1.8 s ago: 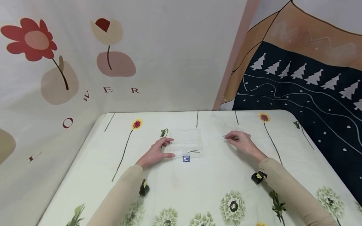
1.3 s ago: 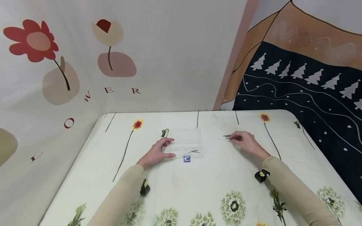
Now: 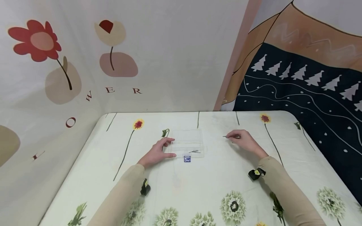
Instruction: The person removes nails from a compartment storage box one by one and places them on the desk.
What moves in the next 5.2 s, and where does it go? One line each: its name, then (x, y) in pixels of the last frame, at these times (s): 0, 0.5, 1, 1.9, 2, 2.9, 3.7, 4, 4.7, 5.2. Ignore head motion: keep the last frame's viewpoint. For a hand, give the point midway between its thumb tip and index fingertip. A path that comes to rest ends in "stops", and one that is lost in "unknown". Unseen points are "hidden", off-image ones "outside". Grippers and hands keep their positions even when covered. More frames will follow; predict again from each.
right hand: (223, 138) (211, 140) (202, 140) (193, 152) (193, 153) (195, 158) stops

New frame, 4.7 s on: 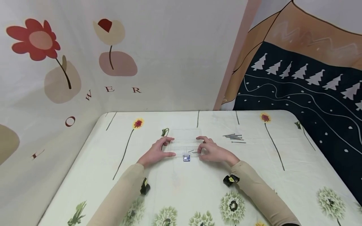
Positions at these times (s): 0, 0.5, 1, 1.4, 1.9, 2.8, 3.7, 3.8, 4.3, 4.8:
thin metal nail: hidden (195, 152) (195, 153) (196, 153) (201, 149) (214, 144) (216, 142) (215, 142) stops
right hand: (195, 157) (194, 157) (194, 156) (194, 155) (198, 150) (210, 145) (210, 139) (209, 139) (207, 137) (204, 139)

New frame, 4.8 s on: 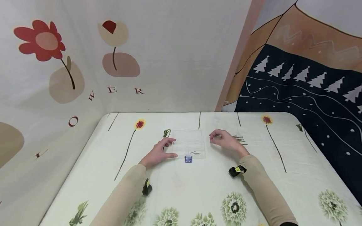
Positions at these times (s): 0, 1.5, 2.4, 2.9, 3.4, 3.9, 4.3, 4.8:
right hand: (206, 140) (194, 155) (195, 158) (195, 157) (196, 157) stops

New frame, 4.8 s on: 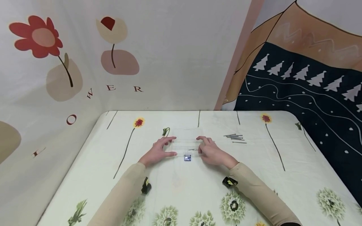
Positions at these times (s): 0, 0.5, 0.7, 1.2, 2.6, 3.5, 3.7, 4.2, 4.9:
thin metal nail: (195, 150) (195, 150) (196, 150) (196, 150) (216, 140) (215, 141) (215, 141) (214, 141) hidden
right hand: (197, 156) (197, 156) (196, 156) (197, 154) (216, 141) (211, 139) (210, 139) (209, 139) (198, 146)

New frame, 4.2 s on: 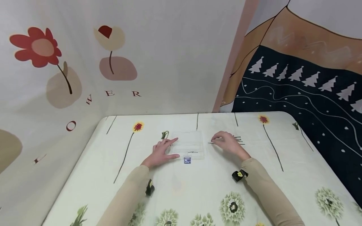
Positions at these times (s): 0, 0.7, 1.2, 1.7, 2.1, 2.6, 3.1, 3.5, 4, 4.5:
right hand: (208, 141) (196, 148) (193, 152) (191, 155) (194, 159) stops

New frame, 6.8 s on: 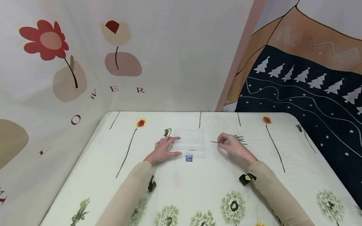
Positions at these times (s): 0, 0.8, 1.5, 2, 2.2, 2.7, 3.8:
right hand: (213, 144) (211, 143) (212, 142) (207, 143) (204, 144) (196, 147) (191, 156)

